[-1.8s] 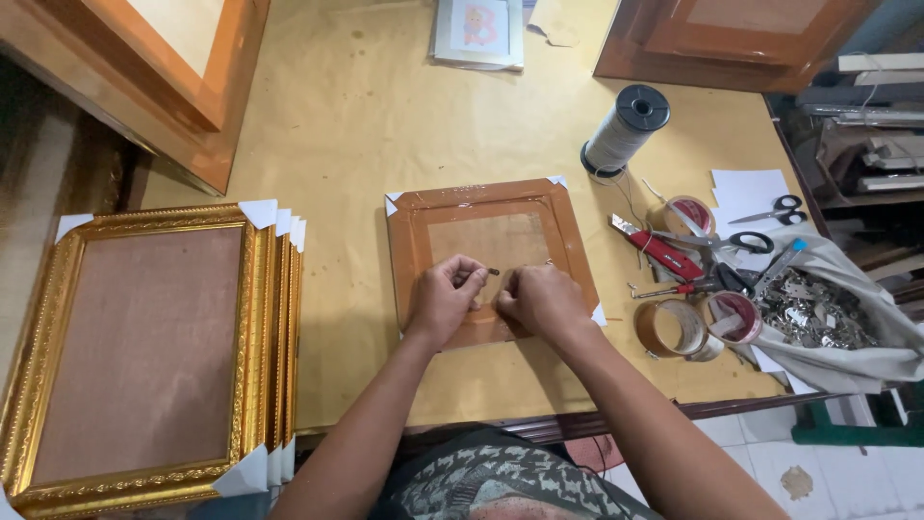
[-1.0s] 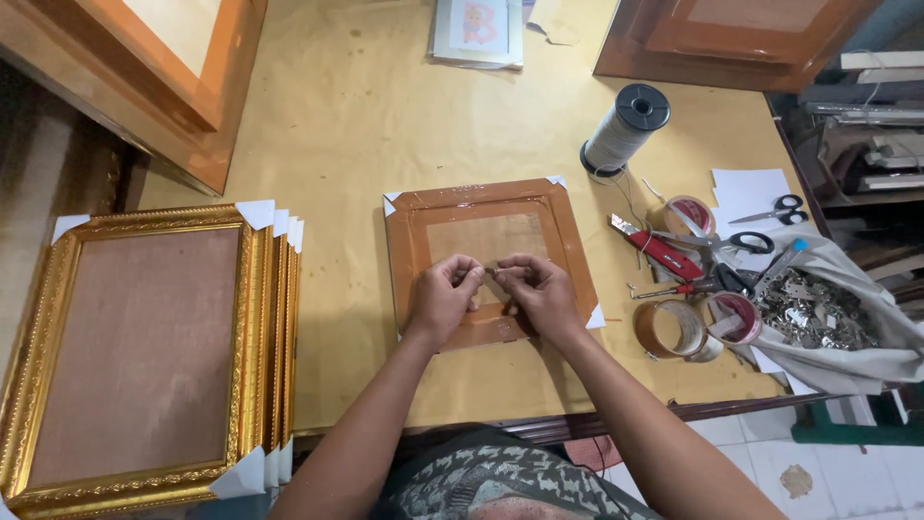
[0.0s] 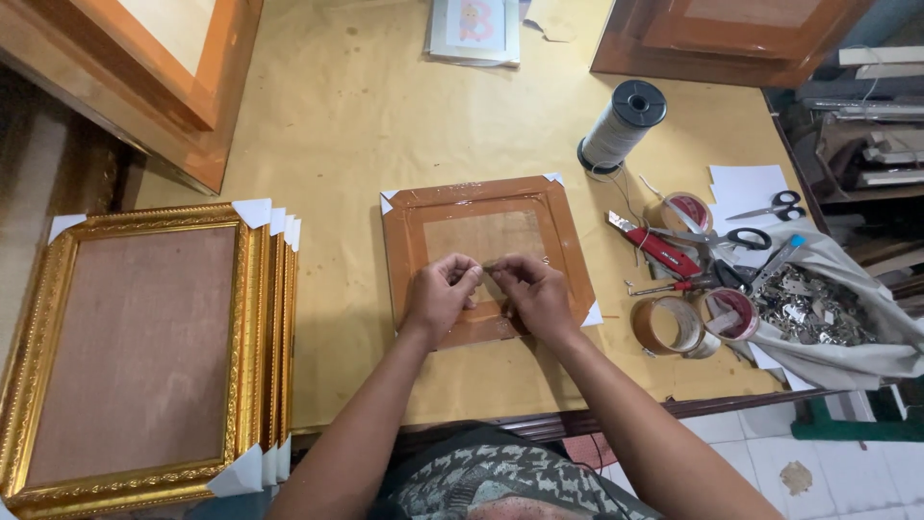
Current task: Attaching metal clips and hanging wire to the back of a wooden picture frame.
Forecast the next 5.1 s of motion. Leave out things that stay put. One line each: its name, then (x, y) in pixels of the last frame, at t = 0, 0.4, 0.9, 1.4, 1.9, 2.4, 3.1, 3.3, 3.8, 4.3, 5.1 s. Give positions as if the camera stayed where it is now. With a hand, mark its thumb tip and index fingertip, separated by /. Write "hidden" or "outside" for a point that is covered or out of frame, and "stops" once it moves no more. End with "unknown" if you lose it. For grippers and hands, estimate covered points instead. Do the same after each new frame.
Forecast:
small dark metal clip: (487, 267) (484, 270) (483, 273) (488, 272) (486, 275) (489, 273) (548, 283) (652, 305) hidden hidden hidden
left hand: (477, 271)/(479, 272) (476, 271)/(480, 273) (475, 274)/(481, 276) (483, 275)/(487, 276) (479, 275)/(482, 276) (482, 270)/(488, 273) (538, 285)/(539, 287) (645, 304)/(642, 306) (840, 337)/(838, 333) (826, 326)/(826, 322) (807, 355)/(803, 343)
right hand: (495, 273)/(496, 266) (495, 275)/(493, 266) (489, 283)/(485, 272) (498, 277)/(497, 256) (495, 277)/(492, 265) (499, 288)/(498, 279) (707, 281)/(697, 267) (816, 309)/(809, 296) (852, 343)/(828, 335) (858, 335)/(831, 322) (825, 329)/(825, 310)

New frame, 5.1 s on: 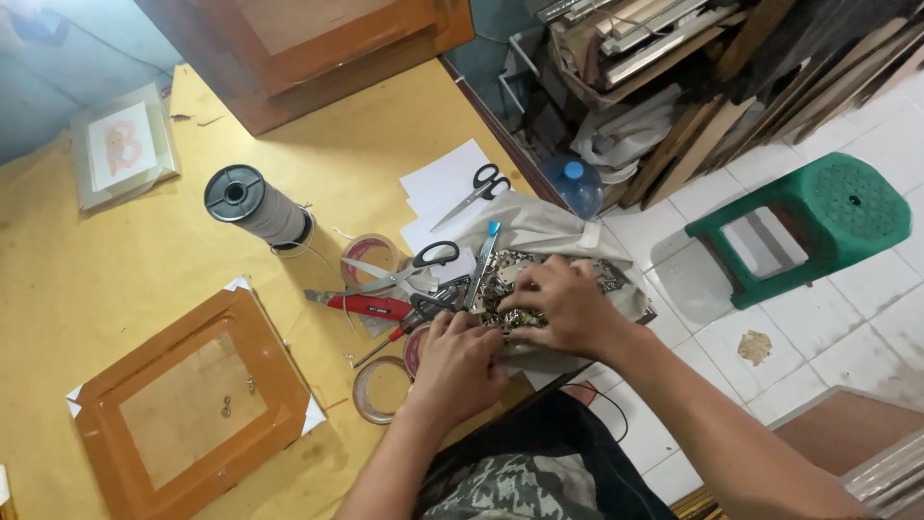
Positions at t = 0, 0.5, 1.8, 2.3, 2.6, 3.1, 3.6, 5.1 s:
left hand: (499, 372)/(490, 362) (488, 379)/(486, 365) (507, 386)/(502, 373) (506, 382)/(503, 367) (498, 373)/(497, 355) (496, 369)/(494, 353) (498, 363)/(492, 349) (449, 280)/(451, 280)
right hand: (510, 333)/(510, 309) (546, 291)/(542, 278) (575, 325)/(564, 329) (560, 302)/(552, 305) (540, 302)/(514, 289) (542, 306)/(505, 296) (542, 300)/(515, 288) (501, 282)/(514, 278)

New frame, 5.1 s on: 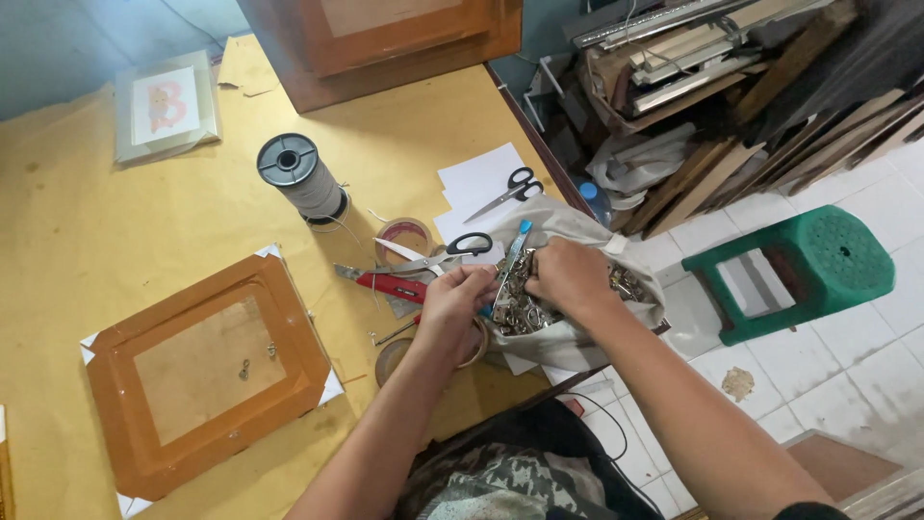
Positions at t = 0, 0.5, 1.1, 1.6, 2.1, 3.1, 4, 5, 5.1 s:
small dark metal clip: (495, 269) (425, 302) (309, 332) (298, 320) (304, 320) (287, 342) stops
small silver metal fastener: hidden (461, 292) (320, 324) (299, 319) (303, 321) (287, 343) (276, 344) (286, 343) (283, 344)
left hand: (492, 269)/(492, 270) (414, 303)/(419, 300) (302, 333)/(309, 330) (286, 328)/(301, 328) (300, 328)/(308, 330) (280, 348)/(292, 345) (277, 339)/(292, 339) (273, 345)/(289, 343) (271, 345)/(285, 346)
right hand: (533, 281)/(544, 279) (467, 296)/(459, 298) (320, 328)/(328, 333) (300, 319)/(300, 303) (305, 318)/(306, 303) (281, 349)/(286, 336) (272, 350)/(276, 335) (281, 350)/(284, 327) (276, 353)/(282, 328)

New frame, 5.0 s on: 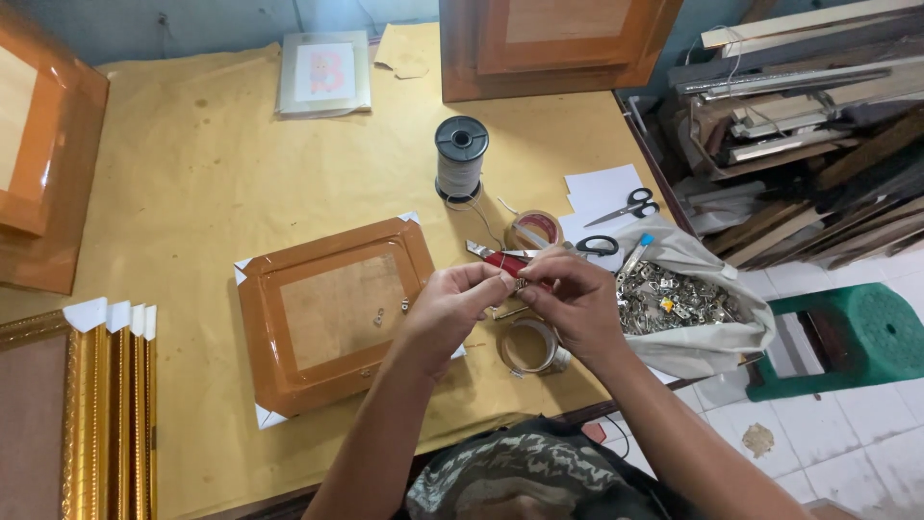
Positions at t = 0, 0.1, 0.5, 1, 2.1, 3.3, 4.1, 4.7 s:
left hand: (512, 284)/(516, 286) (511, 284)/(516, 287) (515, 282)/(521, 288) (514, 285)/(522, 285) (509, 279)/(517, 283) (513, 266)/(515, 272) (502, 272)/(505, 275) (516, 300)/(503, 270)

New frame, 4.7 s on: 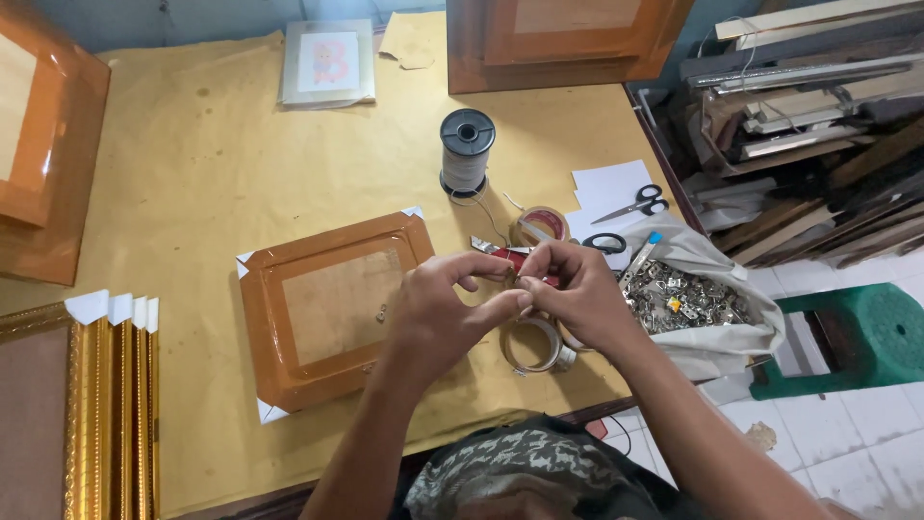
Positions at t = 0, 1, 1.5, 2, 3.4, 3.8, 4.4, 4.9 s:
small dark metal clip: (518, 282) (521, 279) (520, 280) (515, 304) (690, 307) (665, 295) (581, 313) (447, 368)
small silver metal fastener: hidden hidden (523, 281) (519, 307) hidden hidden hidden hidden
left hand: (522, 303)/(509, 271) (513, 278)/(514, 279) (503, 284)/(518, 273) (508, 301)/(516, 294) (687, 311)/(690, 303) (658, 300)/(662, 291) (577, 319)/(579, 314) (440, 381)/(443, 376)
right hand: (523, 284)/(525, 280) (523, 285)/(527, 284) (521, 282)/(525, 296) (520, 313)/(521, 325) (710, 307)/(701, 306) (681, 305)/(684, 306) (647, 300)/(648, 299) (478, 368)/(473, 370)

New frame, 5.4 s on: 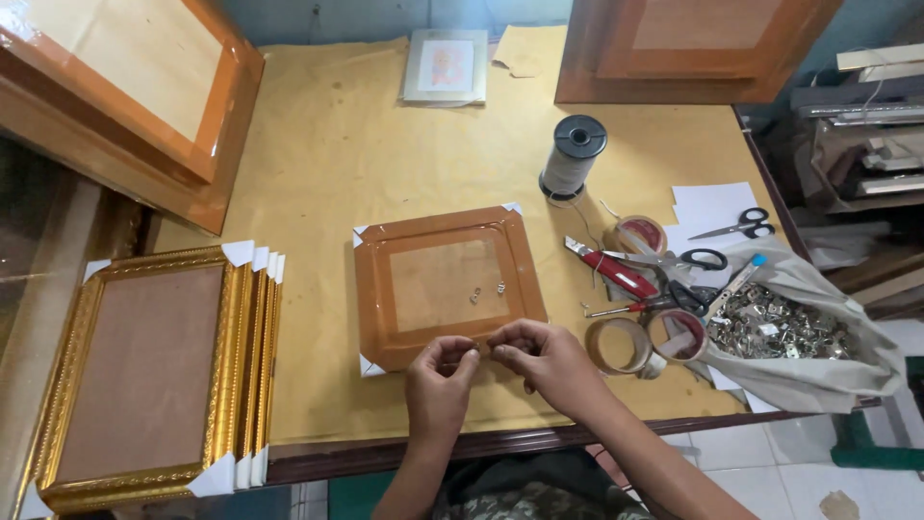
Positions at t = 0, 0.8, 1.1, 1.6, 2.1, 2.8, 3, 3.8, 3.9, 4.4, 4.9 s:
small dark metal clip: (482, 347) (433, 335) (435, 331) (412, 327) (413, 330) (439, 338) (438, 338) (435, 335) (440, 339) (444, 340) (459, 346)
tiny metal screw: (489, 348) (436, 337) (440, 333) (418, 324) (416, 330) (446, 335) (443, 335) (441, 334) (446, 335) (450, 339) (464, 344)
left hand: (473, 352)/(475, 350) (434, 345)/(433, 335) (433, 344)/(430, 335) (408, 340)/(404, 337) (411, 339)/(409, 338) (444, 351)/(436, 343) (443, 350)/(437, 342) (438, 349)/(431, 338) (442, 352)/(436, 341) (445, 352)/(439, 342) (459, 358)/(455, 345)
right hand: (495, 350)/(487, 347) (440, 344)/(439, 334) (441, 343)/(444, 331) (421, 327)/(423, 338) (419, 335)/(426, 339) (452, 331)/(451, 349) (449, 324)/(449, 348) (450, 333)/(449, 338) (451, 329)/(448, 344) (456, 343)/(454, 345) (467, 348)/(468, 346)

